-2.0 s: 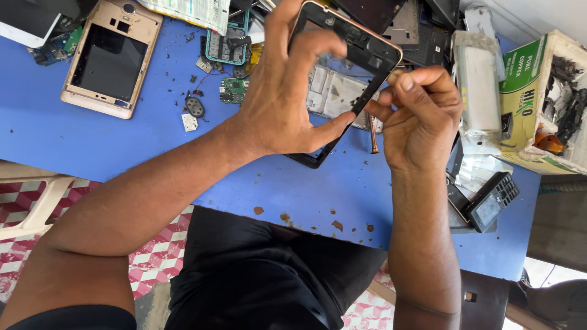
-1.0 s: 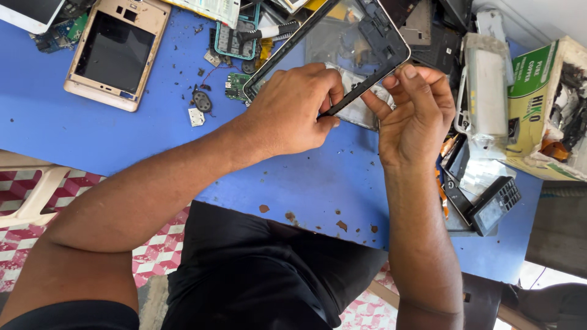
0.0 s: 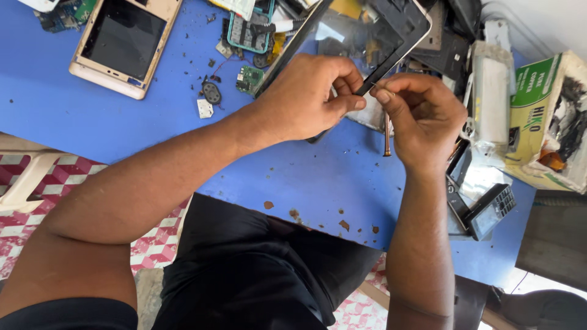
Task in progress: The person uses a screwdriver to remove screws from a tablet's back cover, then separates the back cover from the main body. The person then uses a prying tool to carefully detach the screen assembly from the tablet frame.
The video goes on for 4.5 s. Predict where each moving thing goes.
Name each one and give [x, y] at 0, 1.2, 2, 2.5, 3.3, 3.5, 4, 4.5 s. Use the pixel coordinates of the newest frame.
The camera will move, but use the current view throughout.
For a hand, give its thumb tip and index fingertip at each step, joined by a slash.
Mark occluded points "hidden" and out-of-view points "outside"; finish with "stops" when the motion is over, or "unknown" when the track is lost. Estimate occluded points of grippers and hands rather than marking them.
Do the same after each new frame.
black tablet frame with gold rim: [344, 55] [322, 46] [341, 50] [347, 56] [313, 41] [295, 47] [323, 48] [292, 48]
transparent tablet touchscreen glass: [339, 53] [315, 43] [335, 46] [343, 49] [290, 32] [259, 63] stops
left hand: [362, 106]/[354, 99] [363, 70]/[351, 66] [366, 82]/[365, 71] [370, 99]/[371, 72] [358, 59]/[342, 45] [355, 55]/[338, 40] [350, 51]/[350, 24] outside/[306, 51]
right hand: [384, 92]/[394, 85] [370, 88]/[372, 95] [383, 89]/[379, 92] [391, 83]/[383, 91] [378, 91]/[391, 96] [380, 87]/[394, 96] [438, 81]/[452, 81] [369, 140]/[366, 131]

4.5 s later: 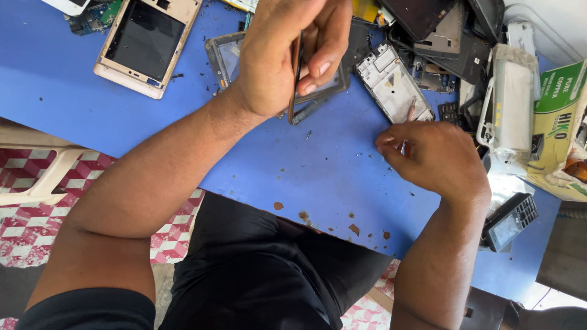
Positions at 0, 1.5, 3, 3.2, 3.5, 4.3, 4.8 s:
black tablet frame with gold rim: [301, 55] [495, 60] [301, 43] [286, 54] stops
transparent tablet touchscreen glass: [275, 70] [304, 65] [471, 57] [425, 61] [378, 70] [363, 103] [375, 115]
small copper-colored screwdriver: [409, 121] [409, 121] [409, 121] [409, 121] [409, 121] [507, 137] [425, 129]
left hand: outside/[318, 56] outside [350, 2]/outside unknown
right hand: [381, 148]/[379, 138] [545, 84]/[532, 58] [494, 81]/[485, 78] [451, 85]/[445, 81] [419, 90]/[415, 93] [488, 123]/[510, 88] [421, 111]/[442, 79]

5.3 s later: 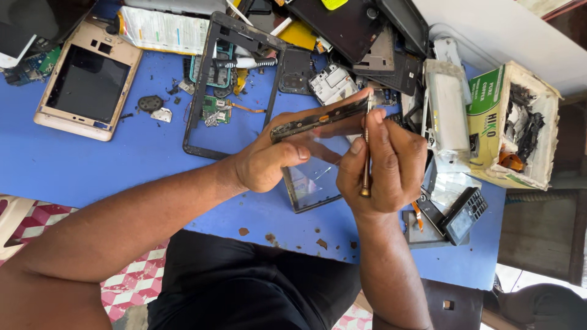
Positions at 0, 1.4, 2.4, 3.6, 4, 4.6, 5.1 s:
left hand: [300, 159]/[356, 95] [300, 148]/[352, 94] [302, 147]/[348, 86] [300, 142]/[353, 94] [299, 144]/[351, 95] [296, 145]/[350, 89] [299, 142]/[350, 94]
right hand: [362, 133]/[375, 113] [361, 133]/[368, 114] [354, 129]/[363, 110] [365, 127]/[369, 108] [364, 125]/[370, 105] [363, 127]/[368, 105] [358, 126]/[362, 106]

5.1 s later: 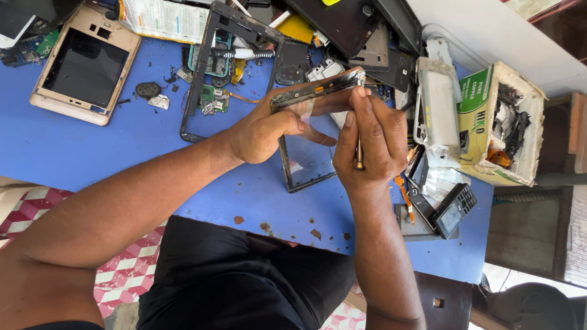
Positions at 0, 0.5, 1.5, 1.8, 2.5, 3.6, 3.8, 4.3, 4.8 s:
left hand: [300, 123]/[349, 78] [299, 122]/[346, 74] [299, 122]/[348, 80] [302, 126]/[349, 68] [297, 126]/[350, 61] [295, 128]/[348, 64] [299, 124]/[347, 68] [295, 128]/[347, 63] [295, 129]/[346, 62]

